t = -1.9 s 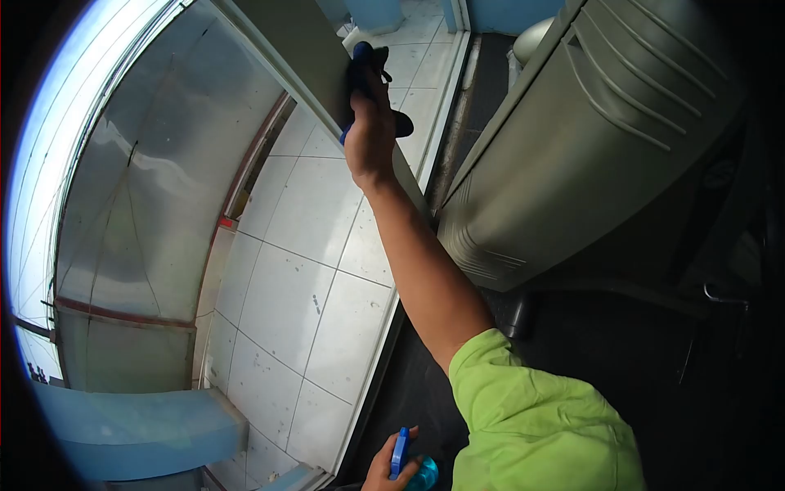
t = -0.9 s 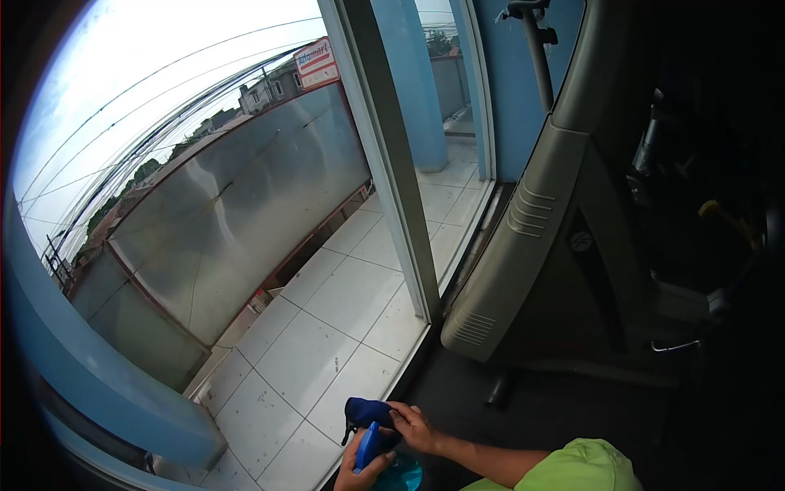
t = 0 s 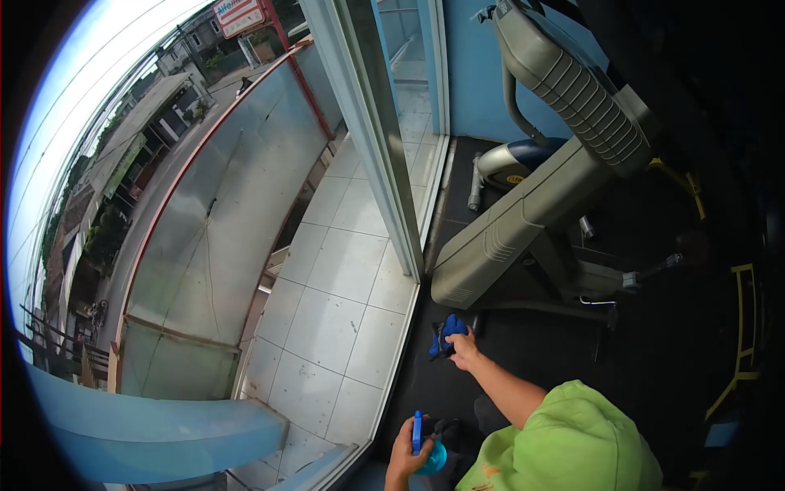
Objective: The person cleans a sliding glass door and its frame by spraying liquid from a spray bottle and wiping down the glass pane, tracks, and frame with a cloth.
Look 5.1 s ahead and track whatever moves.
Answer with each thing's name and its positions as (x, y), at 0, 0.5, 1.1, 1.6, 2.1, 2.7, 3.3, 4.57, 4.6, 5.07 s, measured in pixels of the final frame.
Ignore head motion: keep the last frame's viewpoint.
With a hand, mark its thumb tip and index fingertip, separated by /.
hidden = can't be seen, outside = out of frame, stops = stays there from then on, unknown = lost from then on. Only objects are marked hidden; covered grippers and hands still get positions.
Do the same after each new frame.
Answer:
blue and grey cloth: (448, 334) (414, 236) (408, 174) (398, 141) (390, 137) (370, 40) outside hidden hidden outside
blue spray bottle: (426, 449) (433, 361) (423, 354) (423, 313) (415, 274) (385, 260) (324, 108) (180, 489) outside hidden
left hand: (434, 439)/(423, 418) (438, 352)/(424, 336) (427, 346)/(405, 322) (432, 298)/(409, 273) (423, 249)/(395, 209) (396, 226)/(355, 172) (372, 52)/outside unknown
right hand: (445, 340)/(457, 323) (412, 233)/(410, 229) (409, 168)/(402, 162) (390, 142)/(396, 130) (379, 138)/(390, 127) (359, 36)/(373, 25) outside unknown

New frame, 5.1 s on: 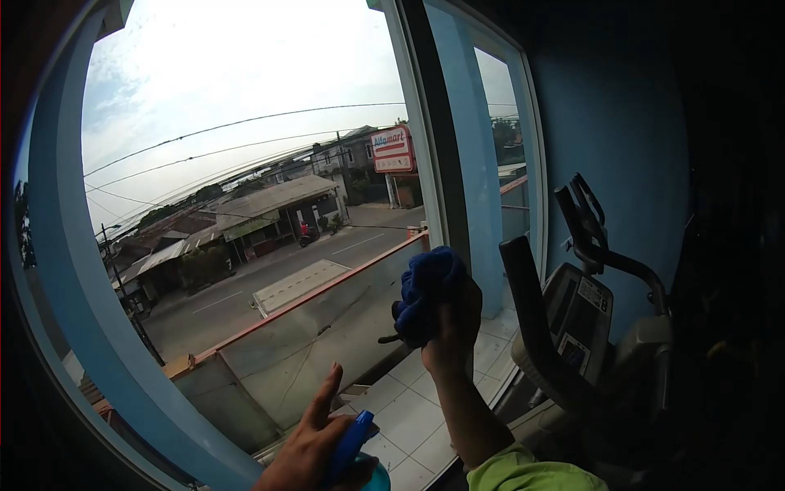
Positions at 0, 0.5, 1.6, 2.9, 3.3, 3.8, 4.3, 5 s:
blue and grey cloth: (429, 295) (451, 111) (470, 11) outside hidden hidden hidden hidden
blue spray bottle: (359, 460) (290, 232) hidden outside hidden hidden hidden hidden
left hand: (378, 463)/(374, 428) (281, 189)/(295, 147) (82, 196)/(85, 149) outside unknown
right hand: (438, 295)/(451, 272) (441, 118)/(446, 101) (479, 3)/outside outside outside outside outside outside

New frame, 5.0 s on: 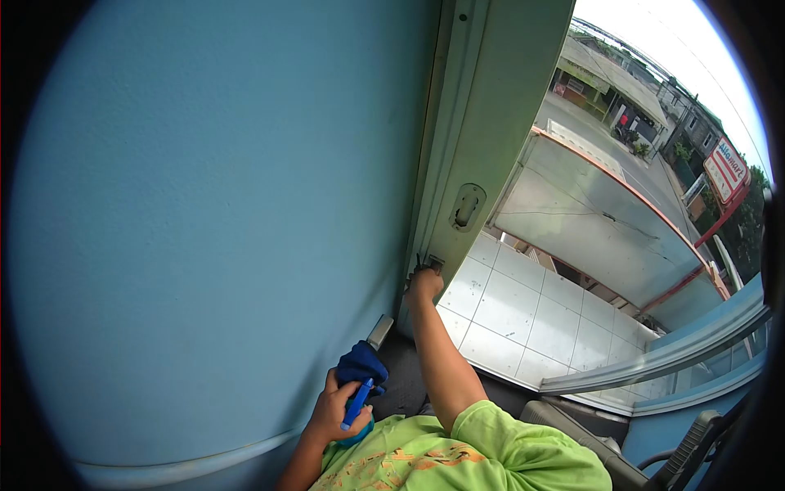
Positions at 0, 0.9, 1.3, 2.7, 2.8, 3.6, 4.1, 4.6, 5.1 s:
blue and grey cloth: (362, 366) (362, 366) (372, 335) (383, 222) (379, 192) (380, 202) (382, 217) (381, 196) (380, 211)
blue spray bottle: (356, 417) (355, 417) (358, 389) (303, 359) (304, 360) (306, 359) (304, 358) (308, 351) (307, 351)
sliding glass door: (564, 258) (558, 261) (567, 259) (554, 274) stops
bunch of keys: (420, 269) (423, 277) (426, 282) (449, 287) stops
left hand: (369, 412)/(369, 385) (367, 411)/(366, 386) (372, 382)/(373, 356) (312, 351)/(316, 334) (313, 353)/(317, 336) (315, 354)/(318, 337) (313, 352)/(316, 334) (319, 349)/(325, 333) (315, 346)/(320, 328)
right hand: (431, 268)/(425, 264) (440, 267)/(430, 270) (444, 274)/(430, 274) (381, 218)/(384, 214) (378, 187)/(380, 186) (377, 199)/(381, 195) (378, 214)/(383, 216) (375, 196)/(381, 197) (375, 211)/(381, 210)

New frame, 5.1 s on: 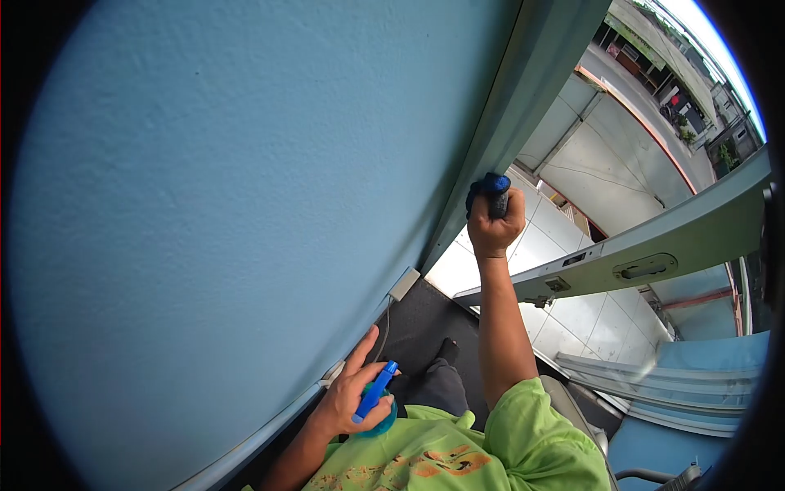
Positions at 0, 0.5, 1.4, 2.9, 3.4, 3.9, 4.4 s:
blue and grey cloth: (489, 193) (453, 293) (507, 381) (676, 345) (686, 354) (671, 360) (705, 366)
blue spray bottle: (375, 406) (372, 417) (473, 415) (591, 346) (628, 371) (645, 384) (650, 385)
left hand: (386, 399)/(391, 372) (385, 410)/(388, 385) (488, 409)/(506, 384) (600, 350)/(619, 340) (628, 376)/(645, 371) (640, 387)/(659, 379) (642, 387)/(666, 381)
right hand: (481, 192)/(491, 192) (452, 282)/(460, 283) (502, 399)/(518, 399) (655, 347)/(682, 347) (673, 349)/(696, 352) (668, 341)/(686, 334) (701, 354)/(716, 344)

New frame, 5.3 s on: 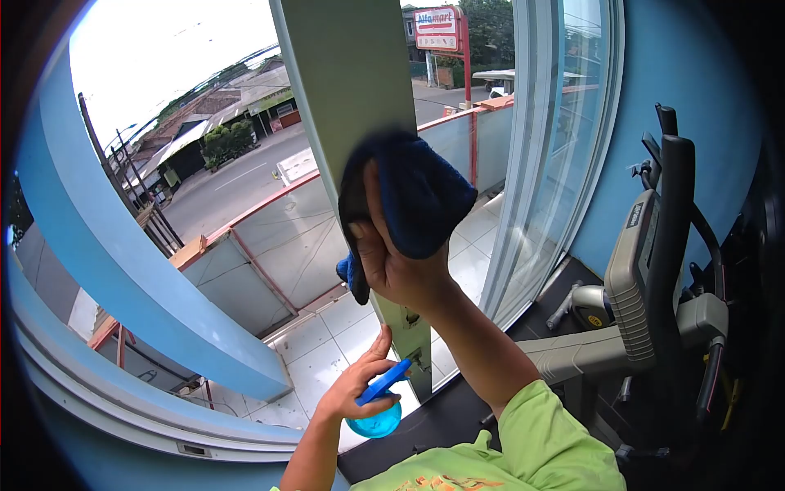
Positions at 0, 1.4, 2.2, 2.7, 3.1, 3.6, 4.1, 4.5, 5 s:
blue and grey cloth: (405, 196) hidden hidden hidden hidden hidden outside outside (570, 128)
blue spray bottle: (375, 406) (402, 268) (314, 281) (249, 289) (330, 308) (484, 274) (508, 258) (493, 273) (464, 292)
sliding glass door: (472, 209) (491, 16) (492, 19) (492, 22) (510, 40) stops
left hand: (393, 401)/(407, 371) (374, 312)/(409, 272) unknown

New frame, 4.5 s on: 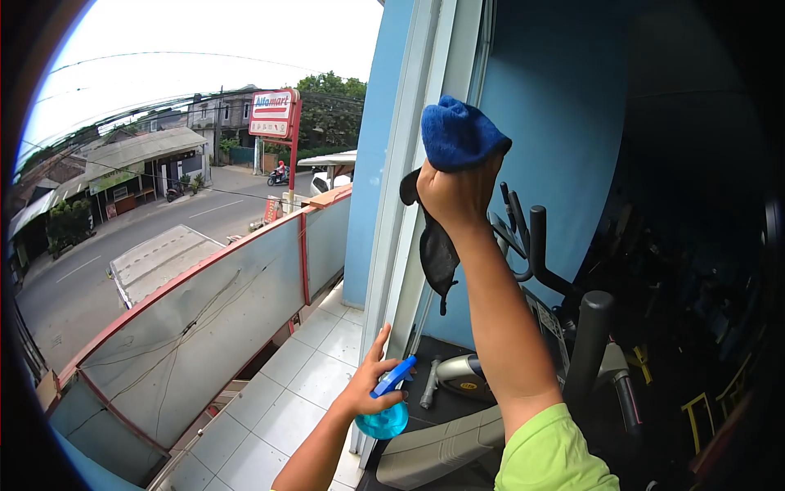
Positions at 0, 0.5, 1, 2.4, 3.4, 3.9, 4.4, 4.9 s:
blue and grey cloth: (459, 141) (433, 262) (444, 262) (401, 385) (422, 421) (385, 429) (392, 436) (382, 441)
blue spray bottle: (384, 406) (368, 433) (371, 461) (356, 458) (377, 466) (365, 472) (367, 490) outside
left hand: (401, 398)/(411, 372) (380, 431)/(392, 402) (390, 456)/(403, 431) (366, 457)/(376, 437) (382, 467)/(380, 449) (370, 473)/(364, 456) (377, 489)/(371, 475) outside/(368, 482)
right hand: (435, 156)/(431, 133) (403, 285)/(404, 256) (412, 276)/(418, 258) (391, 382)/(392, 366) (428, 435)/(437, 421) (377, 433)/(379, 422) (392, 442)/(383, 434) (390, 446)/(383, 443)

